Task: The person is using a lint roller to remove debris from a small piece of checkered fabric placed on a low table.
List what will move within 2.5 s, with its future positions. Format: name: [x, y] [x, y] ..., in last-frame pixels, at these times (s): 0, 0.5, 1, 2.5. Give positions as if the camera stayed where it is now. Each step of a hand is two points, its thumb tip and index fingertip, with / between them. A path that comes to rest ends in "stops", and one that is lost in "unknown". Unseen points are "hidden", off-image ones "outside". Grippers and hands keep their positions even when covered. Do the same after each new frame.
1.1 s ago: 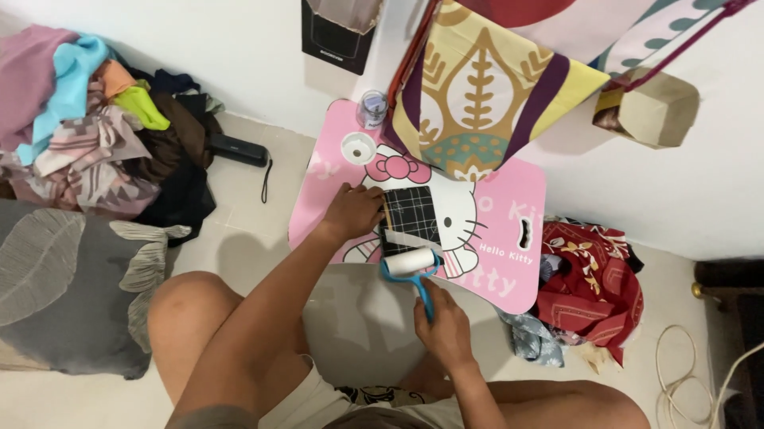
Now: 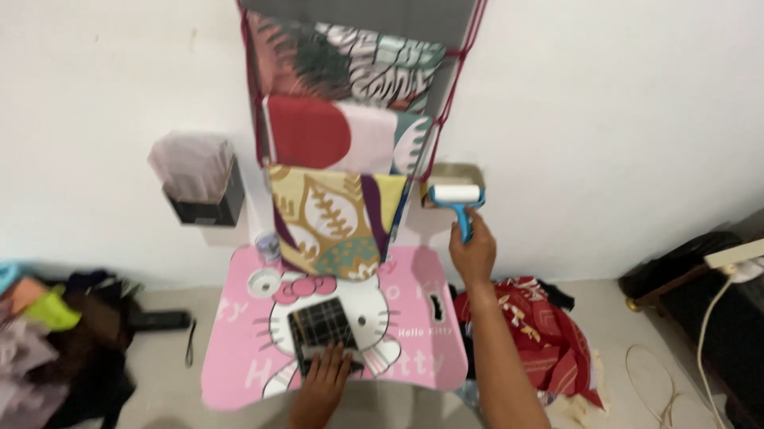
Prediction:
folded checkered fabric: [323, 334] [336, 334] [345, 328] [316, 334]
left hand: [340, 379]/[347, 351] [338, 383]/[358, 340] [309, 324]/[312, 301] [368, 386]/[350, 349]
right hand: [458, 226]/[468, 210] [486, 299]/[491, 297] [404, 321]/[385, 318] [452, 251]/[483, 232]

